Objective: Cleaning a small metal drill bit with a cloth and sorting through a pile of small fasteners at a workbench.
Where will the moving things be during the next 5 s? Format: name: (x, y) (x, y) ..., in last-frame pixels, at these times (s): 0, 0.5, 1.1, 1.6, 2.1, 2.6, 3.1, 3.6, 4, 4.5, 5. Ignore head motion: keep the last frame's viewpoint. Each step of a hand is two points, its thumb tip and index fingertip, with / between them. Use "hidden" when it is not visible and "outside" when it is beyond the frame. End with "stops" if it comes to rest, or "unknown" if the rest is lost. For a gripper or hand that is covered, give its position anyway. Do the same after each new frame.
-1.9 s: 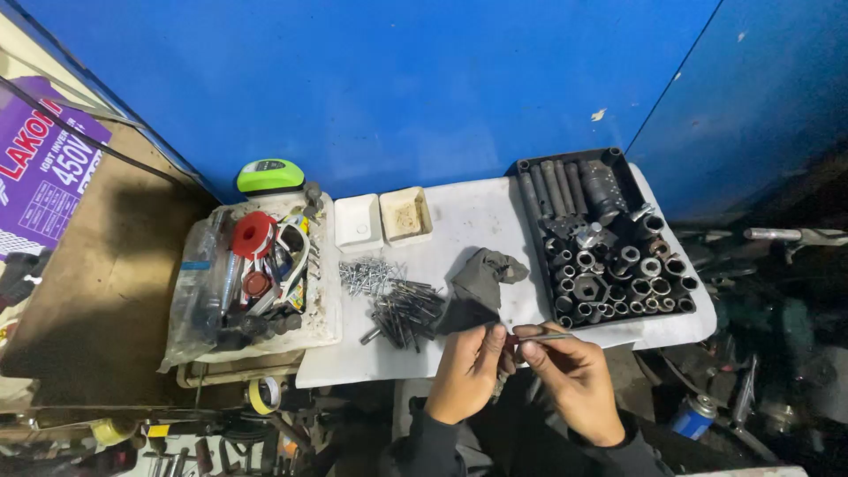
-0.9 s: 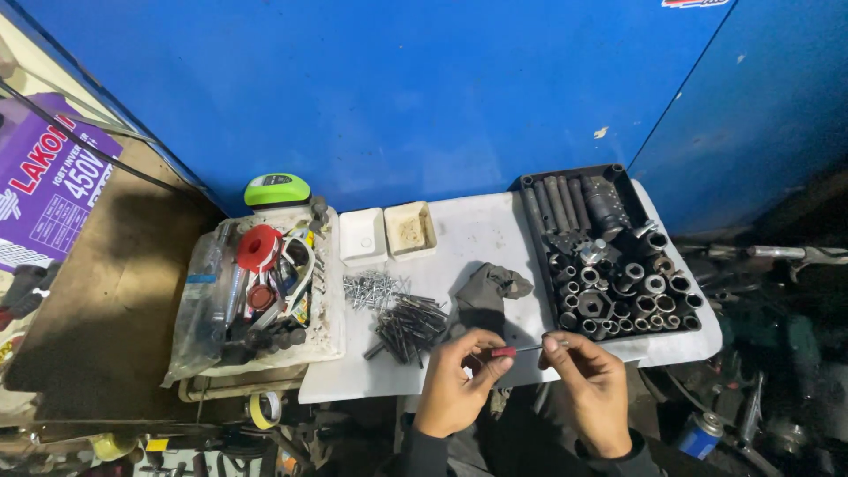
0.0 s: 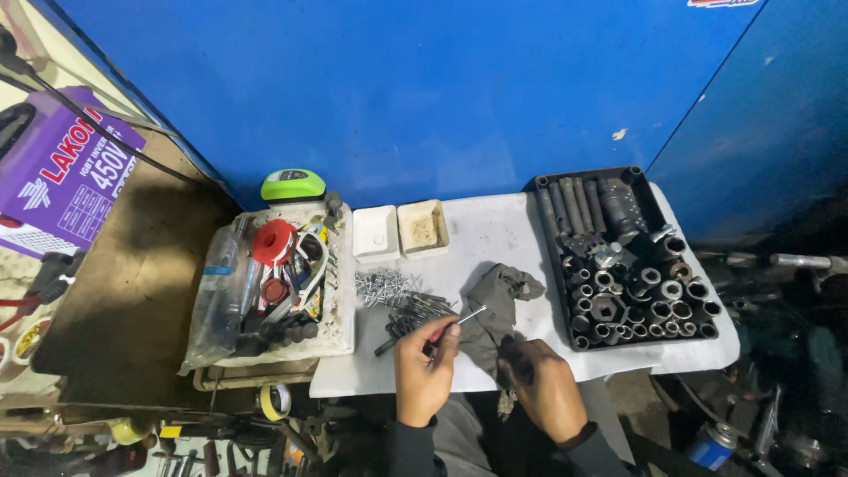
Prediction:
grey cloth rag: (494, 315) (515, 351) (521, 366) (532, 366) (528, 365) (523, 366) (517, 366) (520, 362) stops
drill bit with red collar: (460, 322) (492, 349) (508, 348) (506, 345) (492, 330) (475, 331) stops
left hand: (460, 333)/(462, 321) (489, 362)/(494, 340) (503, 357)/(506, 348) (492, 348)/(500, 336) (474, 330)/(474, 321) (460, 331)/(461, 325) (463, 333)/(464, 327) stops
right hand: (504, 368)/(509, 354) (511, 375)/(509, 363) (526, 371)/(523, 352) (539, 363)/(535, 351) (531, 369)/(533, 350) (488, 391)/(487, 376) (498, 385)/(502, 368) stops

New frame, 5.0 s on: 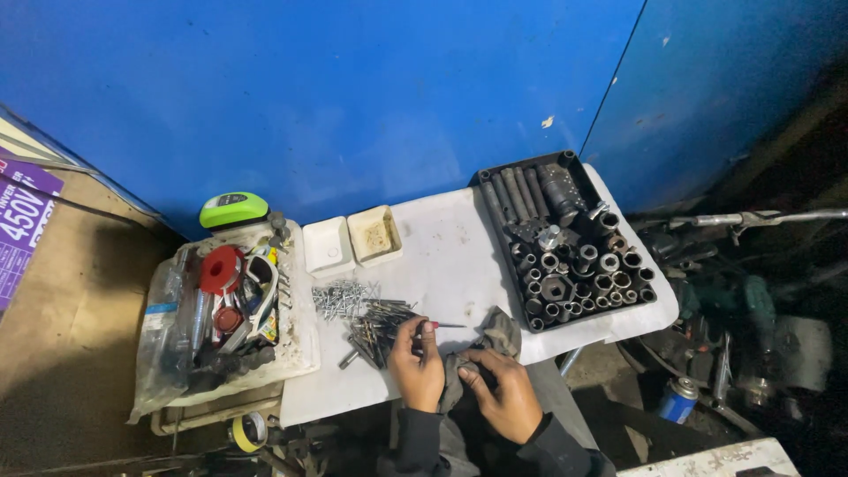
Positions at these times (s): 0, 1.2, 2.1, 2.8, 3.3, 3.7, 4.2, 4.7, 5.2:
grey cloth rag: (481, 346) (481, 346) (460, 354) (468, 346) (491, 357) (467, 358) (476, 380) (484, 380) (489, 404)
drill bit with red collar: (444, 326) (441, 325) (442, 326) (451, 341) (468, 344) (456, 343) (454, 347) (466, 350) (464, 346)
left hand: (431, 328)/(426, 320) (427, 328)/(424, 321) (436, 334)/(443, 321) (453, 348)/(467, 334) (461, 352)/(460, 341) (450, 347)/(454, 340) (447, 344)/(448, 341) (462, 350)/(466, 345) (458, 342)/(463, 338)
right hand: (463, 375)/(465, 359) (465, 374)/(466, 359) (466, 343)/(466, 325) (481, 335)/(479, 316) (504, 333)/(493, 333) (470, 362)/(466, 343) (475, 361)/(481, 384) (484, 369)/(473, 354) (478, 362)/(465, 366)

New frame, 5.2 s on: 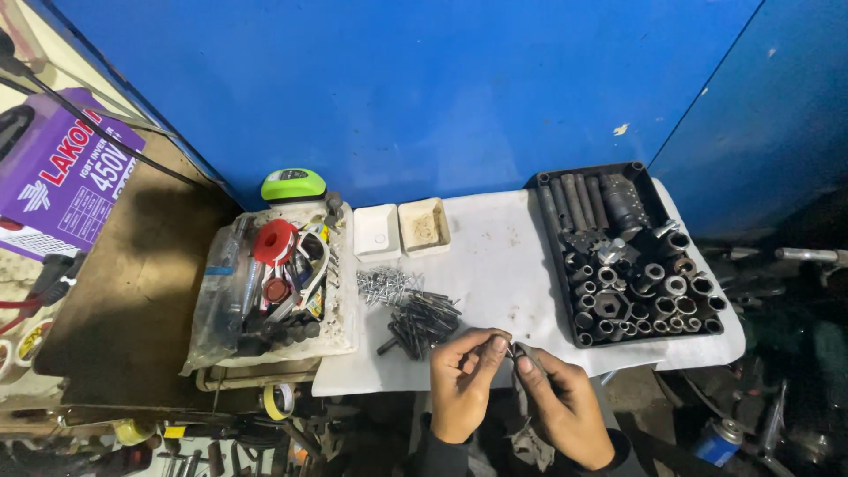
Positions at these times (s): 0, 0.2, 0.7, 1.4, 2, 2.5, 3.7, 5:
grey cloth rag: (529, 411) (534, 411) (541, 410) (550, 392) (556, 380) (560, 388) (545, 397) (545, 399)
drill bit with red collar: (510, 348) (507, 349) (493, 343) (510, 326) (542, 346) (542, 347) (559, 345) (439, 218)
left hand: (506, 344)/(511, 341) (503, 344)/(508, 339) (485, 337)/(490, 322) (509, 350)/(515, 338) (525, 374)/(533, 350) (526, 373)/(530, 354) (531, 369)/(525, 358) (436, 234)/(434, 231)
right hand: (523, 367)/(507, 369) (528, 364)/(527, 396) (514, 380)/(508, 362) (543, 362)/(551, 342) (552, 359)/(559, 346) (553, 357)/(559, 350) (539, 367)/(548, 371) (544, 373)/(548, 385)

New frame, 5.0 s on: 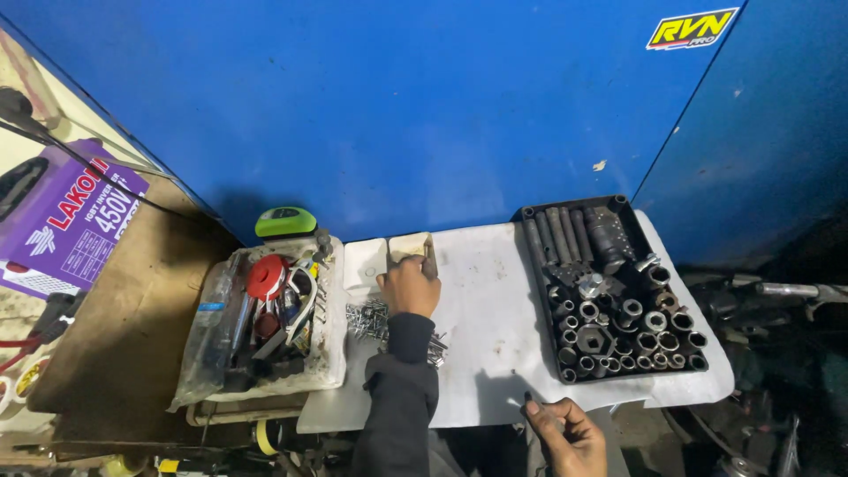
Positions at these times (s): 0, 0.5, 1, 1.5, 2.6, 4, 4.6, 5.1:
grey cloth rag: (535, 440) (518, 438) (514, 441) (510, 462) (482, 349) (507, 405) (506, 416) (516, 419)
plain steel drill bit: hidden (401, 384) (448, 379) (482, 427) (460, 319) (493, 387) (476, 393) (461, 397)
left hand: (427, 269)/(426, 266) (407, 386)/(399, 391) (442, 401)/(440, 390) (469, 434)/(471, 426) (446, 311)/(447, 346) (486, 396)/(488, 389) (488, 404)/(488, 394) (472, 404)/(474, 394)
right hand: (534, 412)/(538, 425) (519, 405)/(516, 408) (515, 407)/(510, 396) (496, 443)/(489, 421) (480, 328)/(476, 315) (518, 382)/(511, 407) (502, 411)/(496, 393) (515, 420)/(503, 393)

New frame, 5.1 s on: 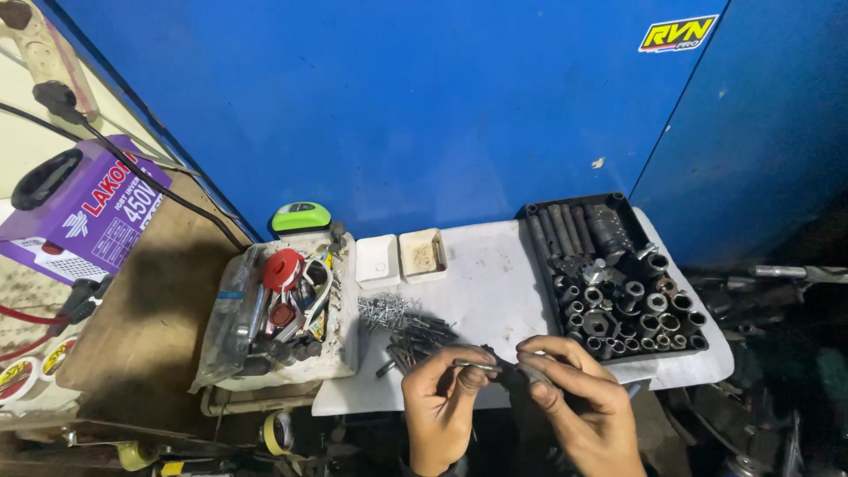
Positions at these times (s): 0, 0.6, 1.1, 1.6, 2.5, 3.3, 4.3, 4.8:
grey cloth rag: (527, 387) (536, 407) (518, 395) (519, 397) (521, 393) (508, 387) (499, 398) (505, 407)
plain steel drill bit: (477, 366) (496, 365) (494, 367) (482, 361) (482, 359) (481, 360) (486, 367) (494, 377)
left hand: (488, 370)/(488, 364) (491, 367)/(493, 356) (502, 375)/(500, 362) (489, 367)/(488, 353) (490, 368)/(490, 354) (489, 366)/(485, 358) (500, 374)/(494, 364) (506, 385)/(507, 373)
right hand: (527, 387)/(515, 365) (521, 417)/(535, 399) (515, 386)/(518, 371) (508, 405)/(506, 363) (510, 396)/(513, 365) (499, 396)/(499, 362) (505, 394)/(499, 371) (509, 396)/(503, 373)

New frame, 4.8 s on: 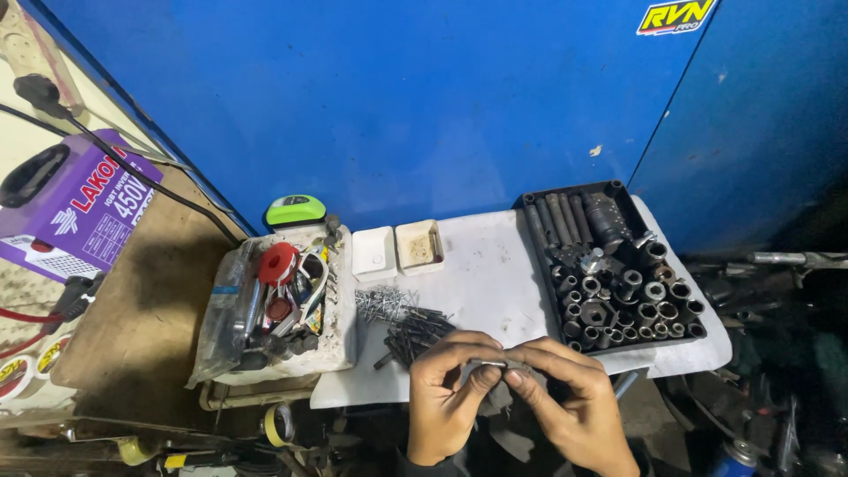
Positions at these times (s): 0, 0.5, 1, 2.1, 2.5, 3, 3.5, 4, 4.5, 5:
grey cloth rag: (502, 392) (502, 396) (514, 369) (505, 376) (512, 383) (509, 385) (512, 388) (518, 383) (508, 393) (526, 380)
plain steel drill bit: (492, 363) (490, 358) (454, 342) (496, 355) (497, 357) (492, 355) (491, 359) (496, 354) (492, 356) (488, 358)
left hand: (504, 370)/(504, 358) (507, 364)/(506, 355) (454, 340)/(460, 339) (495, 359)/(496, 357) (495, 346)/(479, 379) (486, 347)/(487, 356) (477, 346)/(466, 374) (485, 354)/(485, 355) (500, 362)/(490, 398) (468, 357)/(468, 354)
right hand: (506, 381)/(500, 359) (508, 377)/(503, 359) (526, 359)/(524, 340) (510, 380)/(505, 353) (504, 382)/(500, 362) (506, 378)/(502, 354) (511, 383)/(506, 359) (518, 376)/(515, 355) (502, 396)/(493, 369) (531, 381)/(528, 349)

